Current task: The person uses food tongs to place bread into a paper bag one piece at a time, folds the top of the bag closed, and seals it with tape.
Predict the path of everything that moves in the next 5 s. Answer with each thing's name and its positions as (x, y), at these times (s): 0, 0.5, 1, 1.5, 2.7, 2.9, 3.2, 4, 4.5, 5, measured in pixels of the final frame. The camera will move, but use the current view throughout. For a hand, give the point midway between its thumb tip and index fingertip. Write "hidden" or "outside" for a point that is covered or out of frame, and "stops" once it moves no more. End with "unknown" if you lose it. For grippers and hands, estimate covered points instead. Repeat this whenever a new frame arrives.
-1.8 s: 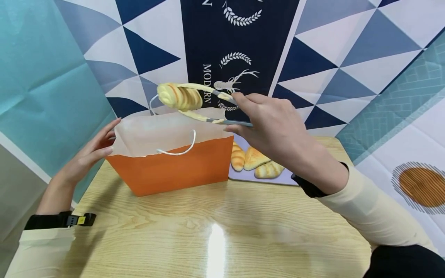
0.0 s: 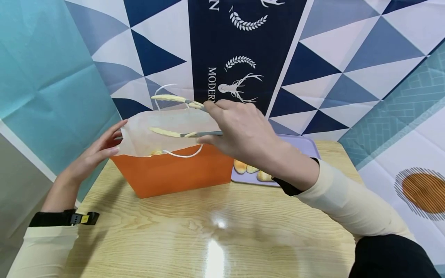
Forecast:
metal food tongs with cream tips: (191, 120) (231, 112) (268, 109) (289, 111) (323, 142) (326, 147) (327, 154) (320, 167) (315, 170) (314, 170)
right hand: (209, 126) (247, 122) (284, 117) (310, 131) (339, 158) (340, 162) (341, 170) (336, 182) (330, 183) (328, 184)

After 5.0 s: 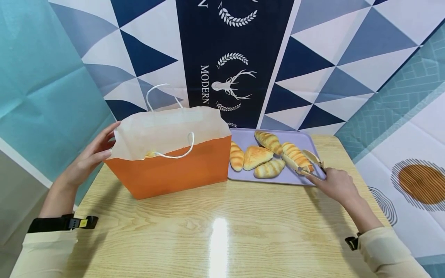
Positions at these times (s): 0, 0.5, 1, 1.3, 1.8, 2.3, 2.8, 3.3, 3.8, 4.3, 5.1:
metal food tongs with cream tips: (309, 165) (308, 164) (310, 157) (306, 146) (294, 130) (275, 119) (248, 118) (215, 115) (193, 117) (180, 117) (197, 113)
long orange-striped bread roll: (298, 157) (298, 158) (298, 148) (292, 137) (277, 119) (251, 107) (218, 109) (189, 110) (169, 115) (155, 117) hidden
right hand: (324, 180) (324, 178) (326, 170) (323, 161) (311, 145) (295, 136) (260, 128) (231, 122) (212, 124) (202, 127) (217, 125)

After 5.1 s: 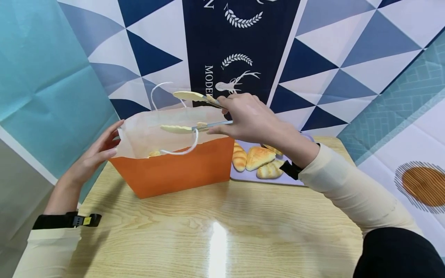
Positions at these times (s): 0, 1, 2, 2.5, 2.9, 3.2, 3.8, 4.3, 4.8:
metal food tongs with cream tips: (203, 113) (269, 104) (296, 121) (295, 133) (293, 140) (289, 142) (289, 144) (289, 139) (287, 126)
golden striped croissant: (273, 149) (273, 149) (273, 149) (273, 149) (273, 149) (273, 149) (274, 142) (275, 136) (268, 122)
right hand: (223, 124) (287, 120) (311, 134) (312, 145) (309, 151) (306, 154) (305, 154) (305, 149) (301, 131)

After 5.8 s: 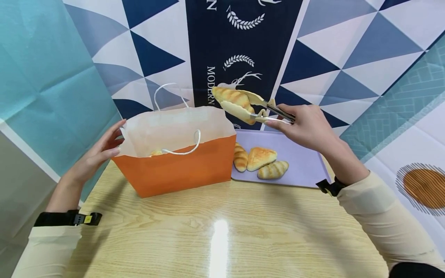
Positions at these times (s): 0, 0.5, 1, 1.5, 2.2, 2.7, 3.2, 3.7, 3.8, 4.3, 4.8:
metal food tongs with cream tips: (263, 110) (237, 111) (214, 116) (199, 121) (213, 113) (240, 112) (269, 113) (292, 125) (294, 129) (296, 148) (299, 163)
golden striped croissant: (235, 103) (207, 107) (183, 115) (171, 119) (181, 145) stops
right hand: (279, 114) (253, 116) (231, 120) (216, 121) (232, 126) (253, 120) (283, 122) (308, 131) (311, 134) (312, 153) (316, 167)

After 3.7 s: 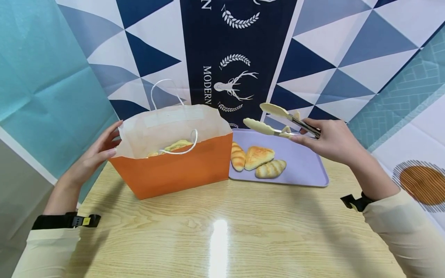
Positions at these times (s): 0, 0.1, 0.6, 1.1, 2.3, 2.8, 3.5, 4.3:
metal food tongs with cream tips: (288, 124) (290, 127) (293, 147) (296, 162) (300, 168) (298, 167) (300, 170) (308, 167)
small pale croissant: (270, 169) (270, 169) (270, 169) (270, 169) (271, 169) (271, 167) (274, 168) (281, 167)
right hand: (304, 129) (307, 133) (309, 152) (312, 165) (319, 171) (316, 169) (317, 178) (326, 171)

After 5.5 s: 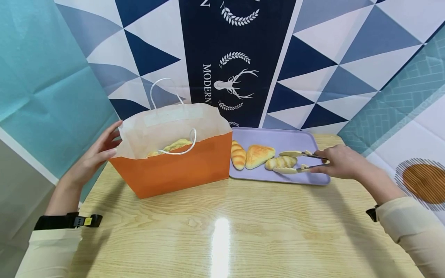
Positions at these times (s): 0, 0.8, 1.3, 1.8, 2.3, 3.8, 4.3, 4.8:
metal food tongs with cream tips: (302, 161) (307, 143) (292, 120) (269, 106) (243, 105) (229, 107) (251, 104) (276, 106)
small pale croissant: (281, 163) (278, 141) (257, 117) (234, 104) (207, 104) hidden hidden hidden
right hand: (319, 165) (324, 145) (310, 124) (288, 111) (263, 108) (247, 110) (268, 112) (295, 119)

